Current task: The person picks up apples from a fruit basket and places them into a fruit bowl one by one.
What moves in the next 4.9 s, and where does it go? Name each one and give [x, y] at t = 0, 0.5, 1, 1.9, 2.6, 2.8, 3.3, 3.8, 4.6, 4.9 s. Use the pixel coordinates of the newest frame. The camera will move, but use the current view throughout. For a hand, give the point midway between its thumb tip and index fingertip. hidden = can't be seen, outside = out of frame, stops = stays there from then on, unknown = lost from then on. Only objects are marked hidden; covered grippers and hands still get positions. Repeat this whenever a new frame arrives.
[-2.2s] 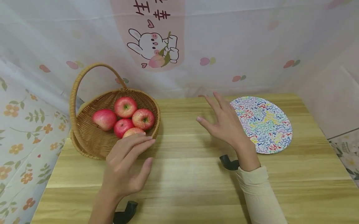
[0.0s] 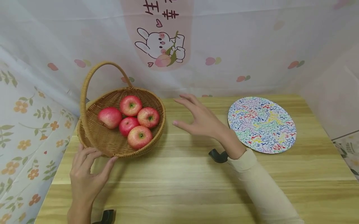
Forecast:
right hand: [175, 111] [163, 103] [152, 99] [132, 94] [124, 100] [122, 102] [124, 105] [122, 107] [120, 104] [122, 104]

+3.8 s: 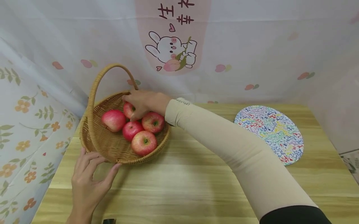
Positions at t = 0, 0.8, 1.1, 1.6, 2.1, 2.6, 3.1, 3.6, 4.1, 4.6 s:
red apple: [133, 110] [132, 111] [132, 110] [132, 107] [143, 103] [160, 98] [180, 105] [199, 109] [220, 108] [240, 104]
right hand: [127, 110] [126, 107] [128, 107] [131, 109] [141, 103] [157, 97] [178, 104] [198, 109] [220, 107] [241, 101]

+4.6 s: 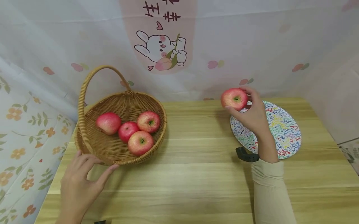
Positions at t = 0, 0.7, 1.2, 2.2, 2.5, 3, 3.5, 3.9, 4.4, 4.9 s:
red apple: [234, 100] [243, 99] [247, 100] [263, 104] [263, 105] [262, 104] stops
wicker basket with handle: [121, 128] [123, 122] stops
left hand: [110, 168] [116, 161] [115, 159] stops
right hand: [235, 97] [245, 96] [249, 97] [266, 99] stops

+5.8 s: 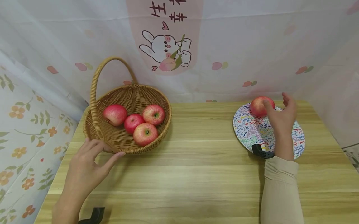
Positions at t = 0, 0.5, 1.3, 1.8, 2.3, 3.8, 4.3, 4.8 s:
right hand: [279, 96] [271, 88] [217, 95] [187, 92] [160, 92] [127, 98] [113, 106] [105, 114]

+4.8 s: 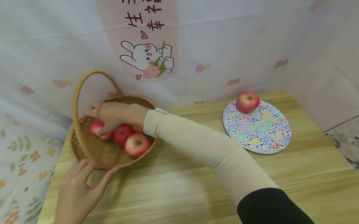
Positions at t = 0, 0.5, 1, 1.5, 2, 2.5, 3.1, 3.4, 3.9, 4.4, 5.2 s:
red apple: [102, 129] [100, 130] [99, 131] [99, 132] [97, 132] [100, 126] [113, 121] [123, 116] [138, 114] [152, 112] [171, 112]
right hand: [91, 127] [92, 130] [95, 134] [92, 131] [91, 133] [95, 127] [111, 123] [120, 117] [136, 116] [149, 113] [170, 113]

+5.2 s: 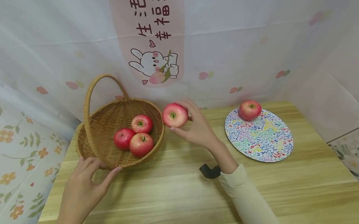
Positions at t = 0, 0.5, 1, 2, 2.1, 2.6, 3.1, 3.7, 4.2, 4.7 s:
red apple: [175, 116] [196, 112] [213, 107] [235, 104] [237, 103] [246, 102] [264, 104] [274, 109] [276, 113] [276, 116]
right hand: [174, 116] [196, 113] [214, 107] [236, 103] [237, 103] [249, 101] [267, 102] [277, 106] [279, 109] [279, 113]

